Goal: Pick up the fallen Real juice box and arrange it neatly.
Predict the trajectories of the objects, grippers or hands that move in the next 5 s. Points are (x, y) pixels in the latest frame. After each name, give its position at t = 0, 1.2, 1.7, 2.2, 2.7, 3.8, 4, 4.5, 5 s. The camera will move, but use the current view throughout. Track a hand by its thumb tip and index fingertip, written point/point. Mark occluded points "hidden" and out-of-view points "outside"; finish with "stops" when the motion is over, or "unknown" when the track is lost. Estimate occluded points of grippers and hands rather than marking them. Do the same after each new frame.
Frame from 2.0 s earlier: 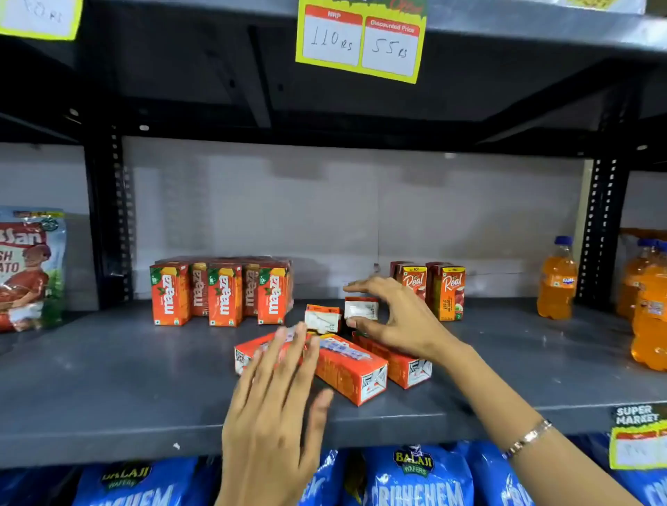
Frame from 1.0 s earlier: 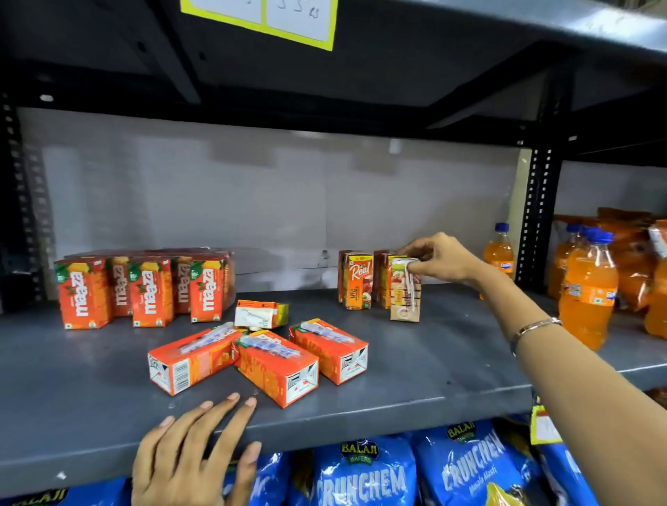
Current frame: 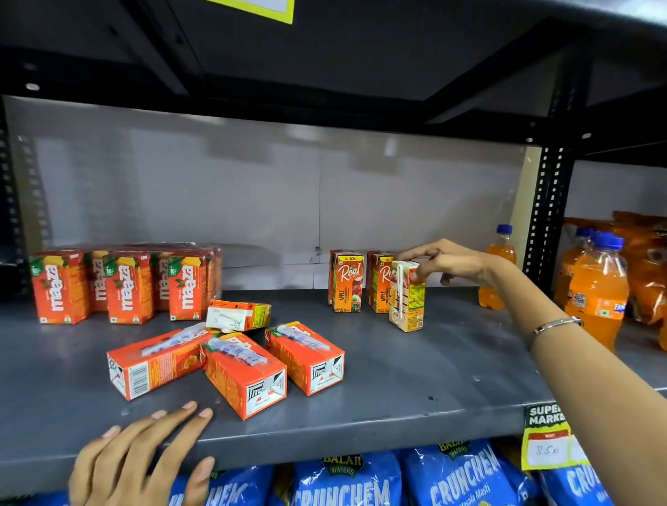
Real apple juice box: (239, 315) (239, 315) (245, 303) (289, 289) (364, 293) (371, 299) (369, 299) (375, 299) (380, 294)
left hand: (208, 437)/(205, 401) (211, 439)/(208, 400) (203, 445)/(205, 406) (204, 443)/(216, 409) (196, 441)/(204, 406) (205, 441)/(206, 406) (206, 441)/(207, 407) (208, 440)/(210, 404) (134, 454)/(143, 405)
right hand: (406, 274)/(394, 261) (223, 322)/(219, 282) (232, 295)/(209, 274) (292, 267)/(273, 246) (365, 274)/(348, 259) (357, 275)/(345, 255) (349, 274)/(346, 263) (347, 275)/(351, 255) (197, 325)/(197, 303)

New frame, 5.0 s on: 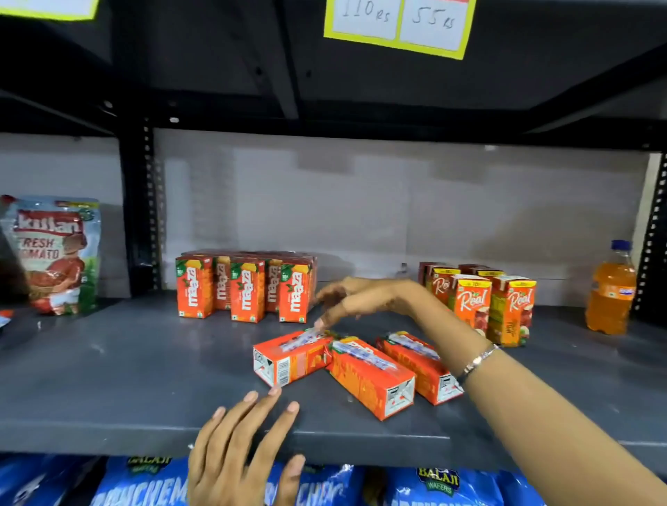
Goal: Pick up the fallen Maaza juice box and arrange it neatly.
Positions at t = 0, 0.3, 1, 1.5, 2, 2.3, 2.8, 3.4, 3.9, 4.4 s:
orange Maaza juice box: (294, 356) (288, 357) (273, 328) (164, 308) (155, 308) stops
left hand: (298, 437)/(294, 394) (288, 440)/(285, 404) (282, 442)/(283, 403) (163, 429)/(172, 388) (163, 428)/(176, 394) (161, 430)/(173, 396) (161, 429)/(172, 396) (162, 429)/(171, 394) (159, 432)/(169, 394) (221, 431)/(231, 390)
right hand: (314, 327)/(306, 306) (310, 342)/(292, 332) (292, 317)/(270, 292) (200, 298)/(164, 276) (186, 290)/(146, 272) (159, 291)/(160, 264) (146, 287)/(161, 273) (160, 285)/(159, 269) (155, 284)/(163, 267) (308, 317)/(311, 305)

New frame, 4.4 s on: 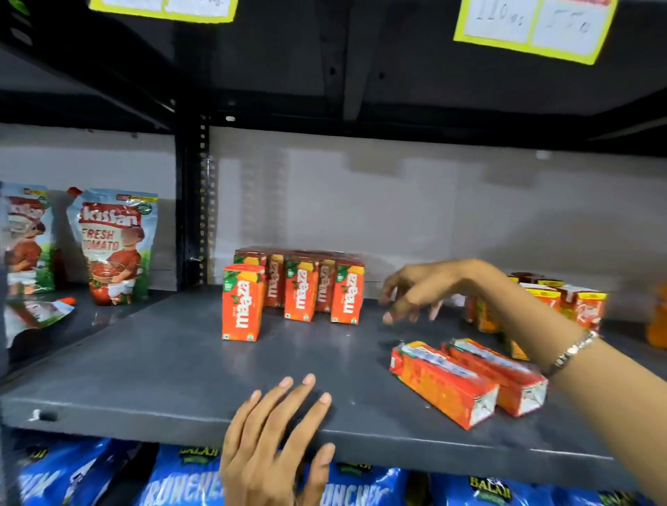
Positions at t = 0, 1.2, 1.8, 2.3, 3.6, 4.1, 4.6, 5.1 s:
orange Maaza juice box: (444, 383) (319, 304) (316, 305) (313, 308) (309, 307) stops
left hand: (328, 430)/(330, 389) (319, 435)/(319, 408) (315, 434)/(318, 410) (314, 434)/(318, 403) (313, 432)/(317, 403) (314, 432)/(316, 405) (313, 433)/(315, 403) (372, 439)/(376, 400)
right hand: (385, 320)/(382, 308) (303, 276)/(318, 265) (309, 279)/(302, 267) (297, 280)/(301, 269) (308, 282)/(290, 268) (298, 285)/(292, 270) (293, 282)/(294, 268) (413, 317)/(409, 300)

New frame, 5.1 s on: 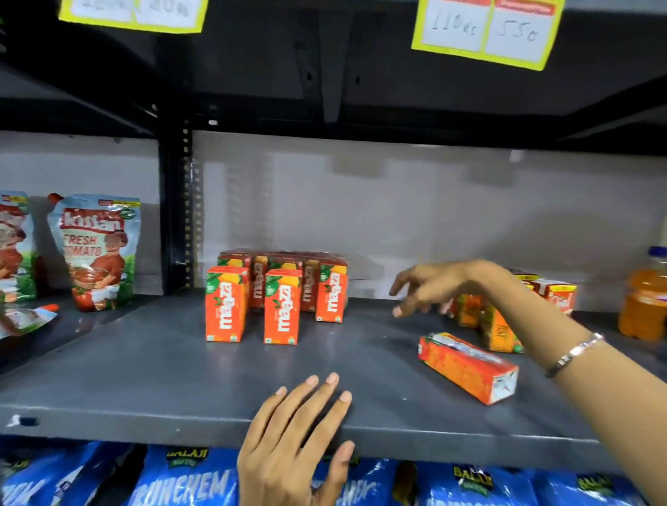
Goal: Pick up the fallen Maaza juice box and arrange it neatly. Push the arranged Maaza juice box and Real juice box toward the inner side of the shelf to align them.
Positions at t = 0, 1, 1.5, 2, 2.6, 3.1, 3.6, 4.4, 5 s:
orange Maaza juice box: (226, 304) (226, 304) (226, 304) (226, 304) (226, 304) (226, 304) (226, 304) (226, 304) (253, 305)
orange Maaza juice box: (468, 367) (394, 318) (340, 306) (335, 310) (335, 312) (338, 309) (338, 309) (342, 309) (322, 306)
left hand: (347, 430)/(352, 393) (336, 429)/(342, 398) (334, 432)/(338, 406) (335, 436)/(340, 406) (334, 433)/(339, 407) (334, 434)/(339, 404) (334, 434)/(339, 406) (215, 318)/(176, 269) (257, 318)/(251, 274)
right hand: (392, 314)/(390, 297) (367, 284)/(376, 281) (322, 277)/(346, 271) (329, 280)/(332, 272) (333, 283)/(322, 276) (334, 284)/(321, 273) (338, 287)/(321, 272) (344, 329)/(349, 296) (320, 328)/(328, 303)

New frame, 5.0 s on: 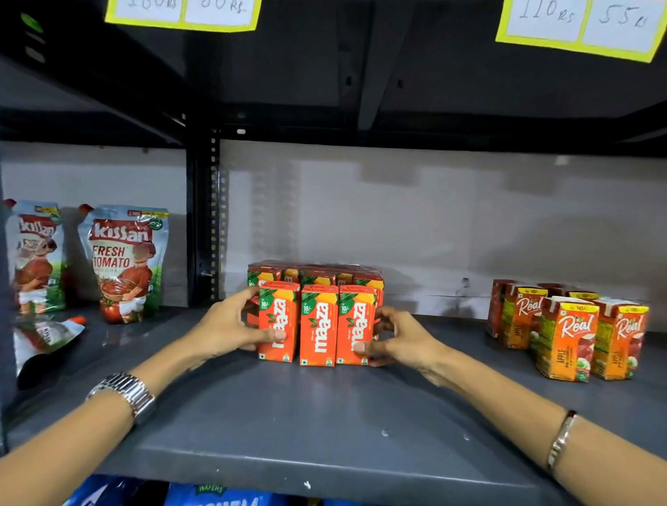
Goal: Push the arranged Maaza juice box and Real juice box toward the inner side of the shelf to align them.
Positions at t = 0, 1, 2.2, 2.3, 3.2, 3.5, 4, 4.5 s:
Real apple juice box: (619, 339) (619, 339) (619, 339) (619, 339) (623, 342) (639, 349) outside outside
Real apple juice box: (567, 338) (567, 338) (567, 338) (567, 338) (553, 334) (563, 339) (609, 368) (623, 378)
orange Maaza juice box: (278, 322) (275, 343) (246, 340) stops
orange Maaza juice box: (318, 326) (318, 350) (301, 354) stops
orange Maaza juice box: (355, 326) (363, 352) (352, 357) stops
left hand: (286, 338)/(278, 289) (281, 367)/(284, 320) (358, 273)/(332, 207) (462, 288)/(446, 229) (572, 363)/(532, 313) (579, 369)/(542, 318) (635, 408)/(580, 335) (655, 420)/(592, 343)
right hand: (353, 349)/(359, 321) (358, 380)/(361, 344) (476, 360)/(491, 318) (566, 346)/(589, 312) (615, 360)/(602, 334) (631, 366)/(616, 335) outside outside

